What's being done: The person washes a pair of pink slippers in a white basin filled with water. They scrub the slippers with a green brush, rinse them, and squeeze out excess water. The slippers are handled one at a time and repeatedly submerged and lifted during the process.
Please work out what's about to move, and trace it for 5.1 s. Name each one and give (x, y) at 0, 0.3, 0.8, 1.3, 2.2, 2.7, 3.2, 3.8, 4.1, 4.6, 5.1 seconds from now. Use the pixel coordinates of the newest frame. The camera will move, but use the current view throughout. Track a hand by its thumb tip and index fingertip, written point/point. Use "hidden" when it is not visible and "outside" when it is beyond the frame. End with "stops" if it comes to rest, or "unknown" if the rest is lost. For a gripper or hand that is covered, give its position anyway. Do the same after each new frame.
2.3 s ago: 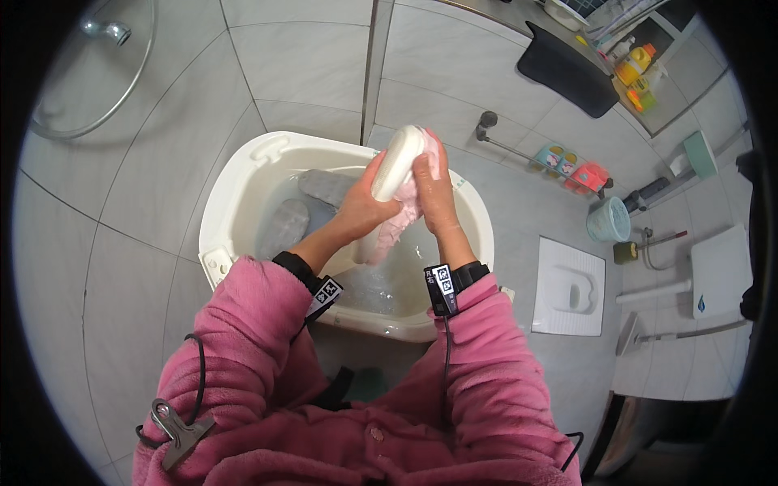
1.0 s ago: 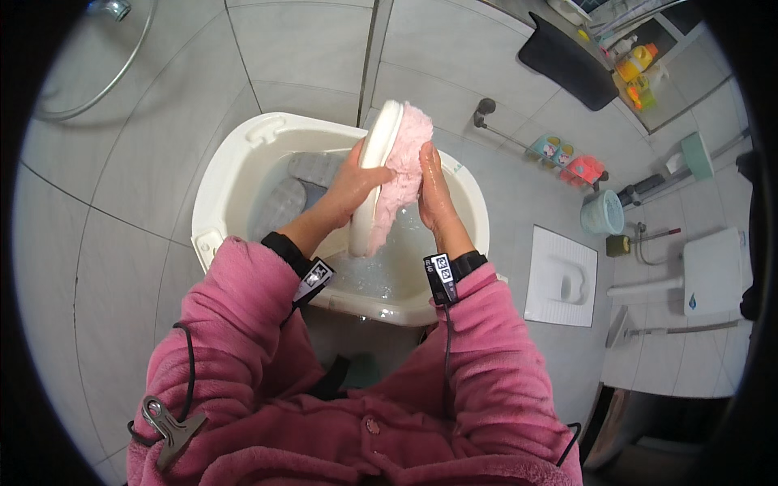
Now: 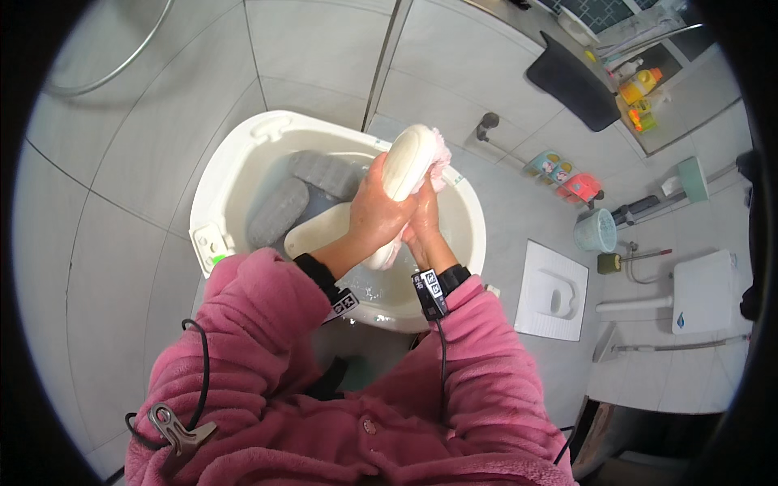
pink fluffy slipper with white sole: (407, 182) (412, 180) (415, 163) (413, 161) (396, 162) (426, 177) (429, 178) (432, 179) (429, 194) (427, 192) (419, 194)
left hand: (414, 194)/(385, 153) (414, 207)/(383, 159) (417, 198)/(378, 146) (411, 196)/(374, 145) (404, 191)/(359, 155) (424, 216)/(390, 156) (429, 226)/(393, 158) (418, 223)/(402, 150) (417, 239)/(418, 170) (415, 237)/(417, 171) (416, 235)/(402, 169)
right hand: (428, 165)/(401, 160) (446, 157)/(411, 151) (419, 178)/(392, 171) (410, 179)/(385, 173) (404, 190)/(379, 188) (463, 163)/(428, 154) (438, 167)/(424, 156) (500, 154)/(481, 135) (486, 160)/(449, 150) (472, 170)/(436, 159) unknown

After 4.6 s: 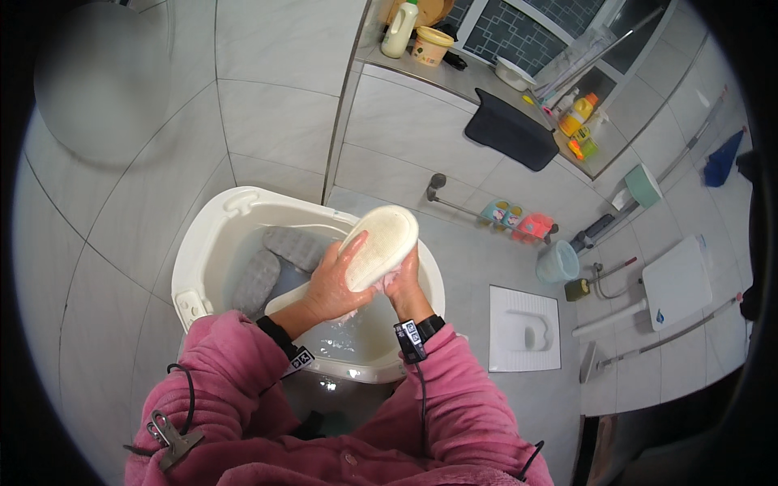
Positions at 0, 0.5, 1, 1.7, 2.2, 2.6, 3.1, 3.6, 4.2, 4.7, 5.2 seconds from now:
pink fluffy slipper with white sole: (378, 250) (369, 252) (365, 250) (375, 230) (222, 176) (178, 385) (226, 421) (233, 417) (199, 422) hidden hidden
pink fluffy slipper with white sole: (287, 301) (287, 301) (287, 301) (287, 301) (287, 301) (287, 301) (287, 301) (287, 301) (287, 301) (287, 301) (313, 299)
left hand: (368, 289)/(364, 232) (369, 287)/(351, 232) (365, 283)/(350, 233) (378, 243)/(357, 220) (224, 211)/(193, 183) (167, 384)/(162, 372) (181, 340)/(179, 334) (256, 429)/(258, 419) (190, 418)/(186, 419) (235, 245)/(254, 238) (312, 319)/(296, 292)

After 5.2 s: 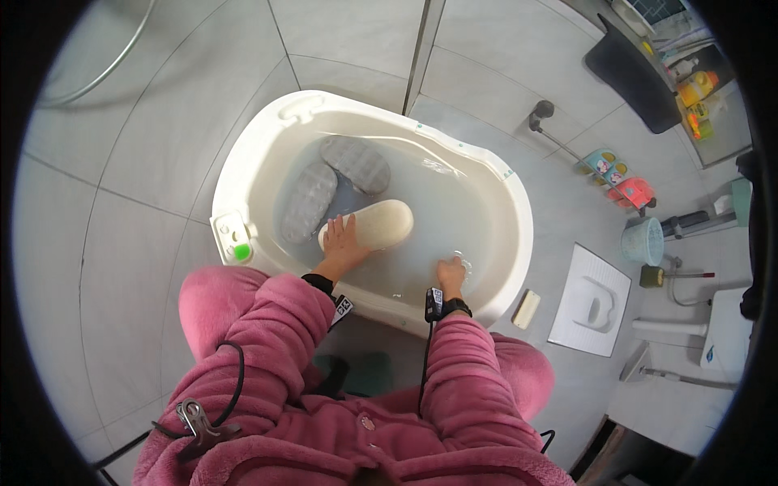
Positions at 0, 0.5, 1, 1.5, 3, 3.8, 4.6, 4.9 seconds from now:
pink fluffy slipper with white sole: (371, 227) (381, 206) (384, 188) stops
left hand: (367, 249)/(352, 215) (367, 245)/(351, 213) (361, 229)/(352, 225) (352, 259)/(349, 243) (347, 211)/(346, 206) (359, 205)/(358, 196) (350, 244)/(351, 241) (352, 235)/(350, 235)
right hand: (442, 259)/(450, 258) (382, 269)/(384, 268) (366, 273)/(366, 263) (397, 243)/(399, 232) (428, 235)/(432, 232) (410, 230)/(409, 224) (401, 259)/(402, 255) (418, 225)/(411, 229)

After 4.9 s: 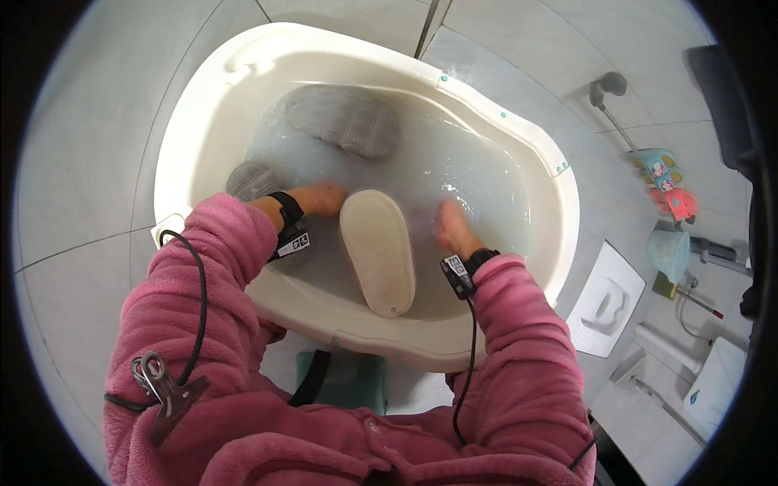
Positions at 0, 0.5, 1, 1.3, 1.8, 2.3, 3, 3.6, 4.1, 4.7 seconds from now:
pink fluffy slipper with white sole: (377, 252) (377, 252) (377, 252) (377, 252) (377, 252) (414, 220) (433, 179) stops
grey slipper: (257, 185) (257, 185) (257, 185) (257, 185) (306, 267) (290, 236) (301, 258) (337, 275) stops
small green brush: (193, 264) (193, 264) (193, 264) (193, 264) (193, 264) (193, 264) (193, 264) (193, 264) (189, 249) (184, 227)
left hand: (343, 212)/(341, 209) (377, 152)/(383, 140) (363, 193)/(370, 185) (313, 218)/(315, 210) (338, 265)/(327, 255) (351, 271)/(347, 256) (347, 282)/(346, 268) (238, 234)/(236, 223) (213, 222)/(212, 215) (201, 202)/(199, 190)
right hand: (430, 199)/(420, 202) (405, 160)/(402, 154) (440, 253)/(444, 247) (420, 301)/(425, 291) (371, 309)/(372, 300) (403, 228)/(412, 201) (424, 274)/(422, 269) (381, 287)/(388, 279) (377, 287)/(385, 281) (370, 274)/(374, 270)

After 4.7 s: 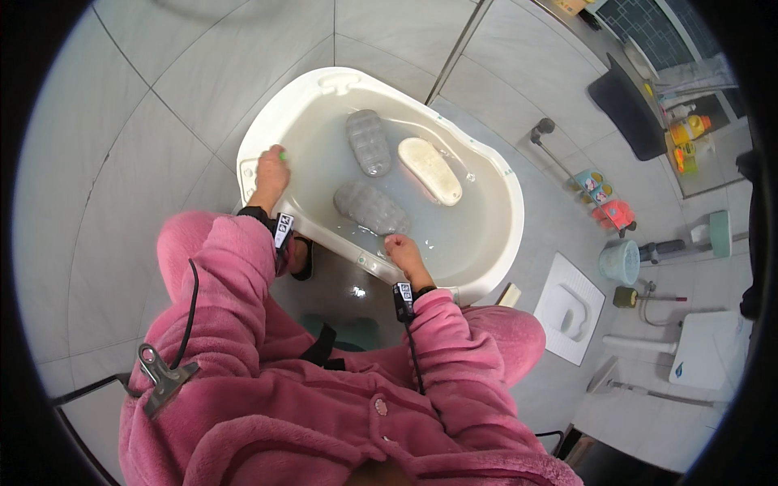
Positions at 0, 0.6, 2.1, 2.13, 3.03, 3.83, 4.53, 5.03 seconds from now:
pink fluffy slipper with white sole: (429, 171) (429, 171) (412, 213) (414, 215) (451, 163) (501, 131) (450, 136) (463, 144)
small green brush: (282, 156) (418, 225) hidden hidden hidden (488, 182) hidden hidden
left hand: (280, 157)/(281, 150) (410, 219)/(411, 208) (393, 199)/(417, 202) (396, 201)/(418, 203) (428, 190)/(460, 155) (466, 174)/(484, 124) (454, 164)/(434, 90) (455, 175)/(450, 101)
right hand: (384, 237)/(384, 240) (421, 206)/(411, 203) (401, 237)/(409, 222) (402, 240)/(411, 226) (422, 246)/(430, 228) (485, 153)/(474, 152) (436, 157)/(431, 145) (517, 142)/(487, 132)

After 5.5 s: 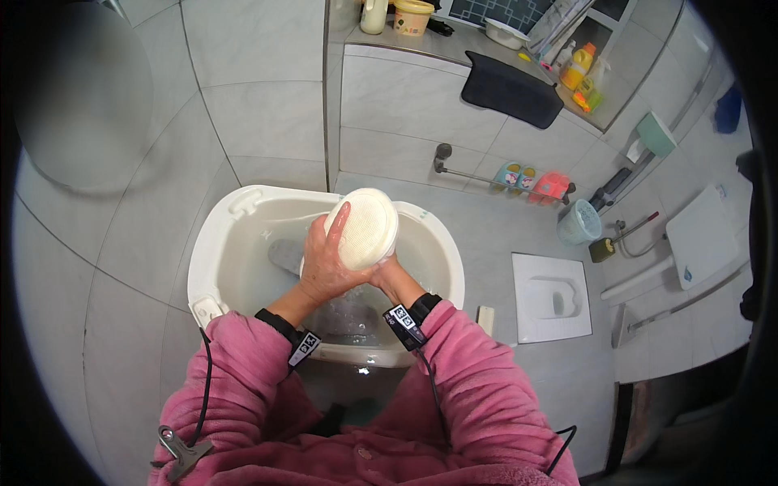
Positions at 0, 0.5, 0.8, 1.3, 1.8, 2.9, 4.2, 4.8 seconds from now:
pink fluffy slipper with white sole: (363, 231) (357, 227) (345, 222) (351, 220) (353, 213) (334, 239) (345, 244) (353, 242)
left hand: (371, 263)/(346, 203) (364, 251)/(331, 193) (337, 218)/(321, 183) (358, 233)/(318, 189) (363, 231)/(320, 189) (300, 206)/(339, 204) (316, 212)/(349, 220) (325, 205)/(353, 215)
right hand: (379, 212)/(350, 208) (389, 200)/(361, 206) (384, 201)/(363, 218) (365, 215)/(349, 217) (359, 219)/(351, 218) (375, 231)/(372, 226) (341, 276)/(334, 254) (340, 265)/(329, 248)

